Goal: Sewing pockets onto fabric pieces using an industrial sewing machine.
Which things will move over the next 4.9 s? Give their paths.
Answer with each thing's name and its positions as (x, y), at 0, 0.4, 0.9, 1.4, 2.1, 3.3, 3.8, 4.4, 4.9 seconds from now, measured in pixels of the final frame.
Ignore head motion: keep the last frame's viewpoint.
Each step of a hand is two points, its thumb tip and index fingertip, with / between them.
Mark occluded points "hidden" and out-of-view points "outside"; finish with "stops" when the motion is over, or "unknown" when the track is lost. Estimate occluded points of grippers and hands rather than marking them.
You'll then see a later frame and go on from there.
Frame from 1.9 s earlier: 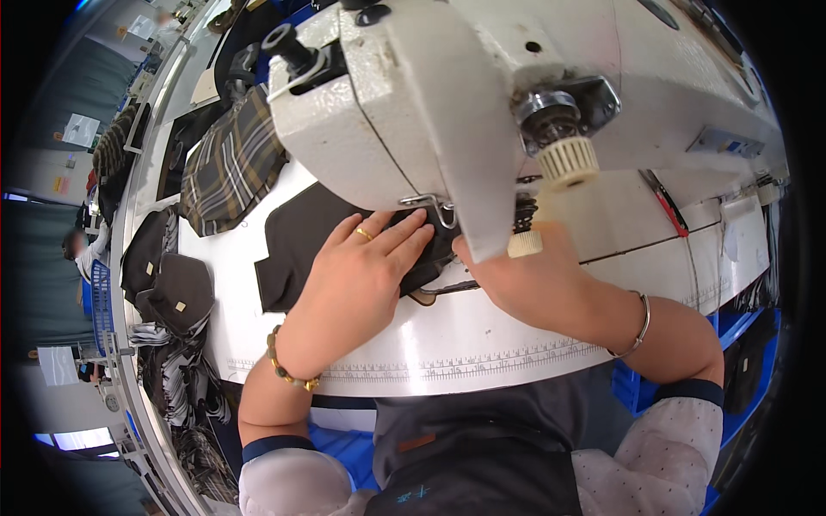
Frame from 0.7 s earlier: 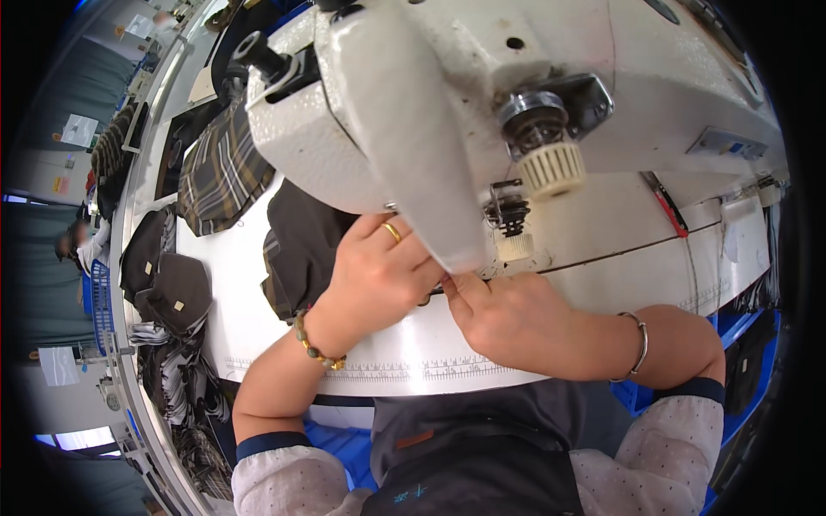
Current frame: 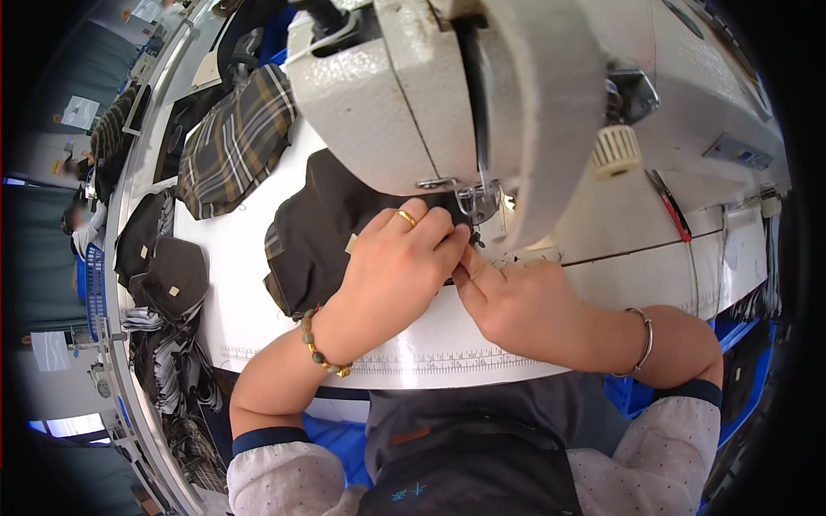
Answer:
dark brown fabric piece with plaid backing and cream sticker: (348, 236) (343, 227) (350, 236) (348, 239) (376, 257) (395, 263) (399, 263) (390, 226) (394, 232)
left hand: (444, 260)/(455, 233) (435, 242)/(451, 210) (433, 259)/(455, 224) (434, 256)/(451, 222) (422, 275)/(437, 242) (434, 331)/(459, 263) (443, 329)/(469, 275) (449, 268)/(460, 225) (434, 320)/(464, 274)
right hand: (484, 292)/(467, 264) (488, 274)/(466, 239) (473, 284)/(453, 258) (455, 301)/(459, 264) (456, 298)/(455, 279) (477, 325)/(479, 305) (477, 340)/(480, 317) (483, 298)/(481, 274) (480, 316)/(475, 294)

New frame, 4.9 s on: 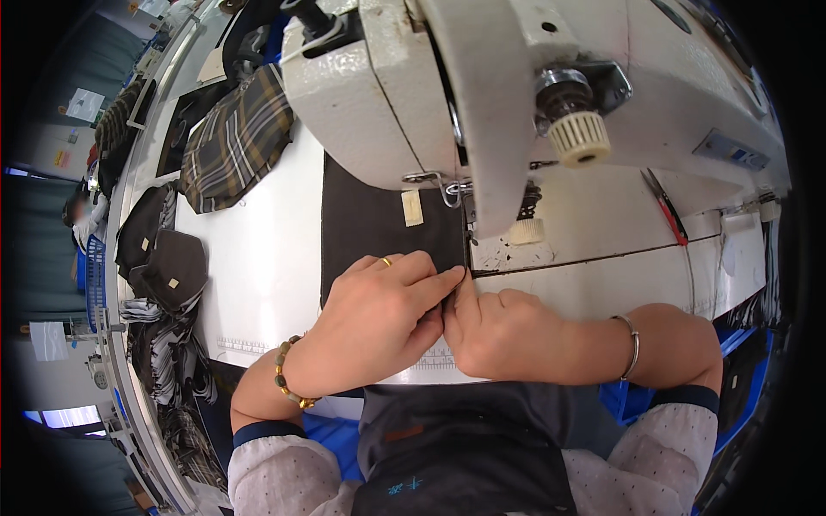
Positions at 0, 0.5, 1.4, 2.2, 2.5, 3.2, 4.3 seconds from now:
dark brown fabric piece with plaid backing and cream sticker: (391, 228) (392, 228) (378, 195) (376, 194) (378, 195) (380, 194) (367, 194)
left hand: (428, 316)/(458, 272) (440, 310)/(468, 278) (419, 251)/(454, 222) (439, 254)/(450, 234) (434, 257)/(446, 237) (439, 261)/(452, 239) (435, 245)/(453, 219)
right hand: (474, 314)/(469, 292) (474, 339)/(475, 320) (482, 281)/(471, 260) (477, 299)/(465, 269) (477, 303)/(462, 272) (471, 304)/(453, 277) (476, 277)/(456, 248)

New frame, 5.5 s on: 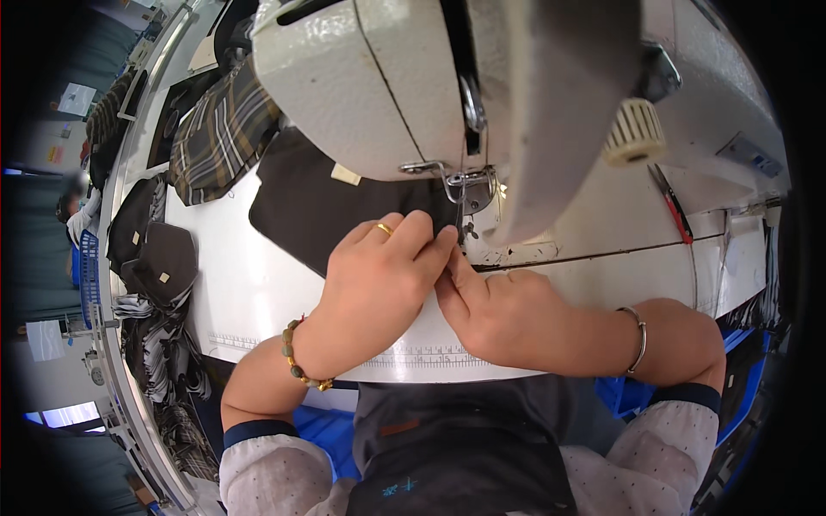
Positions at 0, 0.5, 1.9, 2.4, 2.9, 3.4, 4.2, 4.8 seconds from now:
dark brown fabric piece with plaid backing and cream sticker: (346, 210) (349, 224) (407, 325) (409, 332) (410, 337) (376, 333) (333, 210) (335, 213)
left hand: (425, 264)/(442, 232) (432, 263)/(458, 231) (411, 273)/(382, 244) (418, 282)/(396, 262) (427, 290)/(430, 276) (419, 291)/(424, 280) (426, 194)/(429, 174) (444, 190)/(434, 183)
right hand: (468, 298)/(451, 266) (474, 300)/(464, 268) (461, 283)/(470, 258) (453, 289)/(464, 268) (453, 285)/(470, 282) (458, 297)/(435, 298) (475, 224)/(452, 190) (486, 230)/(467, 192)

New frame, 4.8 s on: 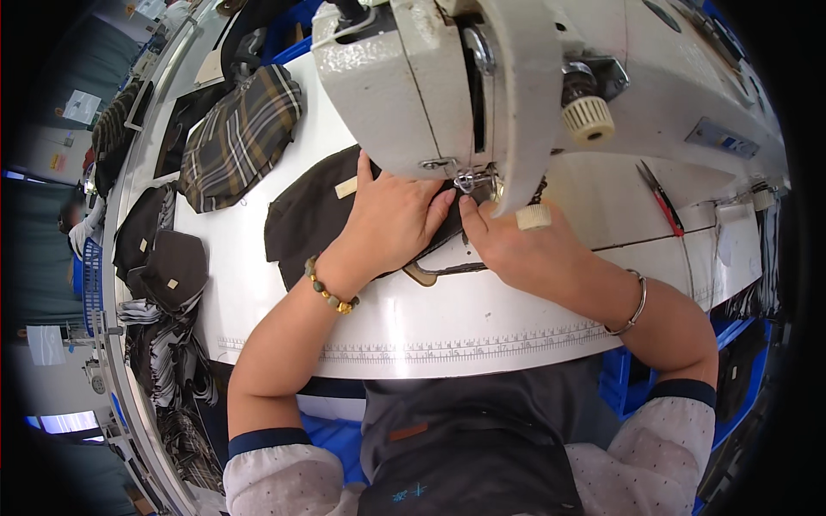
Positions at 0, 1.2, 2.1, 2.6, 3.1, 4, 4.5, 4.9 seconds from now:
dark brown fabric piece with plaid backing and cream sticker: (346, 219) (349, 198) (393, 267) (394, 270) (399, 273) (384, 186) (379, 186) (365, 179)
left hand: (448, 197)/(437, 191) (436, 230)/(443, 207) (455, 390)/(437, 318) (428, 376)/(428, 358) (446, 344)/(468, 303) (445, 243)/(462, 209) (438, 235)/(450, 215) (439, 225)/(443, 202)
right hand: (488, 233)/(469, 198) (492, 236)/(474, 214) (489, 246)/(479, 229) (454, 371)/(470, 360) (473, 375)/(472, 358) (484, 283)/(480, 258) (488, 269)/(474, 241) (491, 272)/(473, 241)

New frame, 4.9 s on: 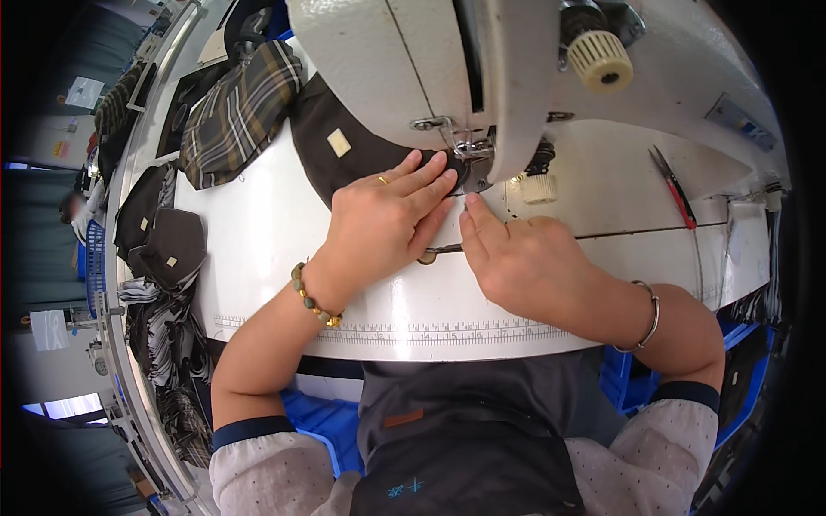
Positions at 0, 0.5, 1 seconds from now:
dark brown fabric piece with plaid backing and cream sticker: (365, 152) (375, 216) (370, 199)
left hand: (442, 202)/(446, 178) (466, 239)/(467, 203) (465, 215)/(459, 183)
right hand: (496, 253)/(477, 220) (518, 226)/(523, 224) (514, 210)/(524, 211)

